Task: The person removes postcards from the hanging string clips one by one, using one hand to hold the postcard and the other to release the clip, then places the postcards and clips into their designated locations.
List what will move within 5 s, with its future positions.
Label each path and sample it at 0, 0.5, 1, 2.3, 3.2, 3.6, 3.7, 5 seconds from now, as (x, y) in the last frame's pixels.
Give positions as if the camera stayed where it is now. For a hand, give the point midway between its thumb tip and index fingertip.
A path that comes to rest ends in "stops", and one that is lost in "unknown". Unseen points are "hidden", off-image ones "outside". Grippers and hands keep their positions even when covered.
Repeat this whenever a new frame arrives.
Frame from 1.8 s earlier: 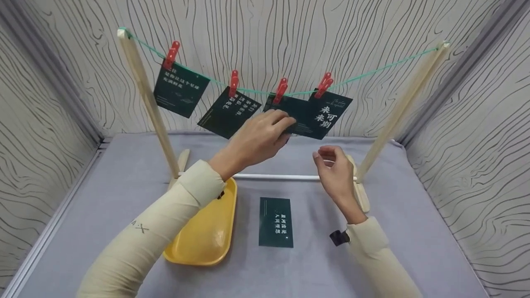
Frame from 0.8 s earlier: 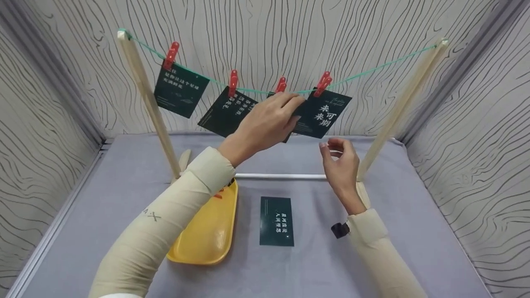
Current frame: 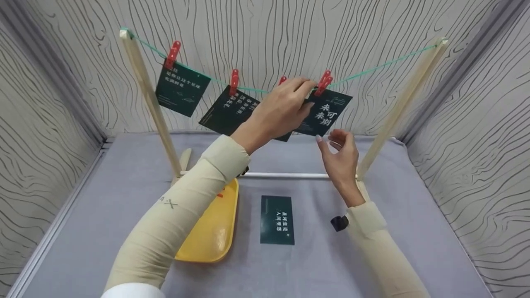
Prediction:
left hand: (321, 102) (325, 97) (330, 90) (336, 87) (335, 84) (337, 85) stops
right hand: (332, 142) (336, 140) (333, 137) (331, 130) (325, 130) (324, 130) (325, 130) (325, 126)

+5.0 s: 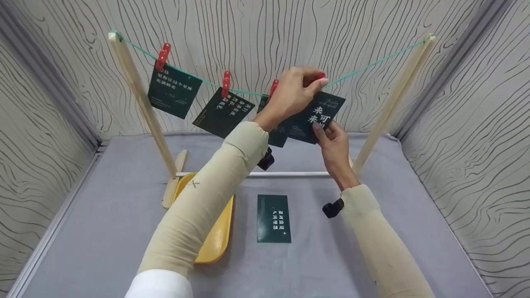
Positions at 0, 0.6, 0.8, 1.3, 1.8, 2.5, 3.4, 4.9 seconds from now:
green postcard reading 未来可期: (315, 117) (316, 115) (316, 114) (316, 115) (316, 115) (319, 117) (319, 131) (299, 154)
red clothespin: (319, 78) (321, 77) (321, 77) (319, 73) (317, 69) (315, 65) (305, 90) (275, 133)
left hand: (333, 87) (335, 84) (333, 83) (331, 77) (332, 66) (328, 64) (320, 89) (290, 135)
right hand: (320, 127) (320, 125) (320, 125) (320, 125) (320, 127) (324, 129) (326, 142) (307, 164)

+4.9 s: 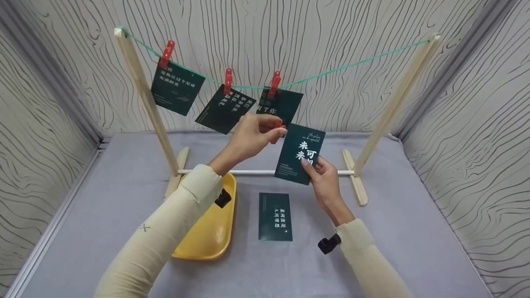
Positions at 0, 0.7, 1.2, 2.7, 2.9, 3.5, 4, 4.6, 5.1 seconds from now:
green postcard reading 未来可期: (300, 154) (294, 166) (291, 178) (281, 200) (279, 204) (276, 210) (277, 213) stops
red clothespin: (277, 132) (263, 144) (252, 155) (229, 176) (224, 176) (223, 183) (222, 189) (219, 194) (218, 195)
left hand: (291, 135) (278, 149) (265, 159) (243, 184) (240, 188) (234, 194) (232, 198) (227, 204) (224, 203)
right hand: (308, 164) (304, 176) (301, 187) (290, 208) (289, 211) (285, 218) (285, 222) (291, 227) (290, 228)

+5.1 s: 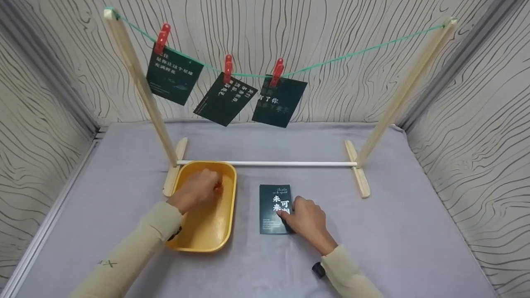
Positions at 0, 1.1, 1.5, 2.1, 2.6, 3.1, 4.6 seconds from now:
left hand: (224, 195) (226, 195) (226, 195) (224, 195) (229, 190) (241, 185) (260, 130)
right hand: (292, 221) (291, 219) (291, 218) (292, 217) (291, 207) (288, 194) (292, 159)

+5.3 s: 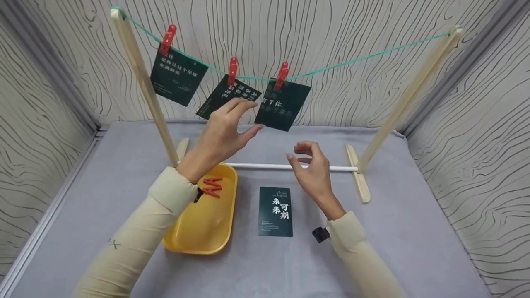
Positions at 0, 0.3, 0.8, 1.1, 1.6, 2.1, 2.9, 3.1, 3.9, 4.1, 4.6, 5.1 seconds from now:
left hand: (267, 123) (269, 117) (274, 111) (276, 106) (281, 97) (284, 89) (291, 81) (291, 80) (298, 77) stops
right hand: (298, 158) (298, 153) (299, 146) (299, 143) (300, 139) (299, 134) (297, 127) (296, 126) stops

